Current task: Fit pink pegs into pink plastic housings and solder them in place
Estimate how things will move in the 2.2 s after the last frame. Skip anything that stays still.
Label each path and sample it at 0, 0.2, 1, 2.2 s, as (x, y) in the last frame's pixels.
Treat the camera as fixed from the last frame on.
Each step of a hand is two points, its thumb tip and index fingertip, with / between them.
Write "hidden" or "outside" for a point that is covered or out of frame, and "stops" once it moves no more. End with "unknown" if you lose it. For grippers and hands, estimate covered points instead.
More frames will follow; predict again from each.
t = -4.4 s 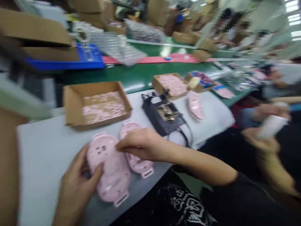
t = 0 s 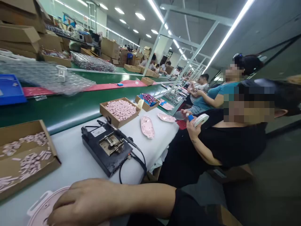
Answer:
pink plastic housing: (49, 210) outside outside outside
right hand: outside/(45, 222) outside outside (58, 225)/(53, 225)

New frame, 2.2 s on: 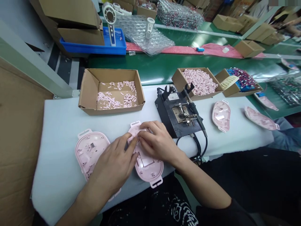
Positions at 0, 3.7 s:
left hand: (136, 152)/(137, 137) (147, 142)/(141, 139)
right hand: (142, 137)/(139, 135) (201, 126)/(200, 113)

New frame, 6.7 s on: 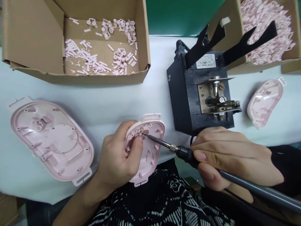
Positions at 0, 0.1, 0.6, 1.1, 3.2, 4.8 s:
pink plastic housing: (145, 151) (144, 151) (145, 151) (145, 151) (143, 132) (143, 132)
pink plastic housing: (53, 141) (53, 141) (53, 141) (53, 141) (90, 169) (84, 167)
left hand: (140, 135)/(141, 129) (140, 136)/(141, 129) (141, 137)/(141, 128) (140, 136)/(142, 129) (94, 138)/(87, 120) (98, 141)/(101, 125)
right hand: (194, 156)/(197, 166) (196, 156)/(198, 166) (197, 155)/(196, 162) (200, 156)/(198, 165) (166, 180)/(171, 170) unknown

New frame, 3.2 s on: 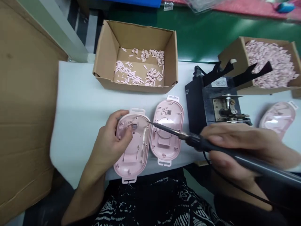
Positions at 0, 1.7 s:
left hand: (129, 127)/(125, 113) (131, 131)/(135, 119)

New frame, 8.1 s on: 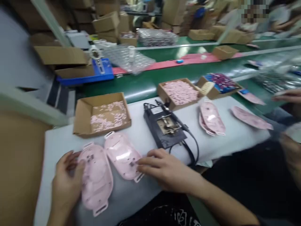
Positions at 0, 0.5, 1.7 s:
pink plastic housing: hidden (95, 182) (100, 203)
pink plastic housing: (124, 155) (114, 162) (114, 162)
right hand: (149, 172)/(135, 169) (99, 108)/(106, 107) (97, 196)/(91, 189)

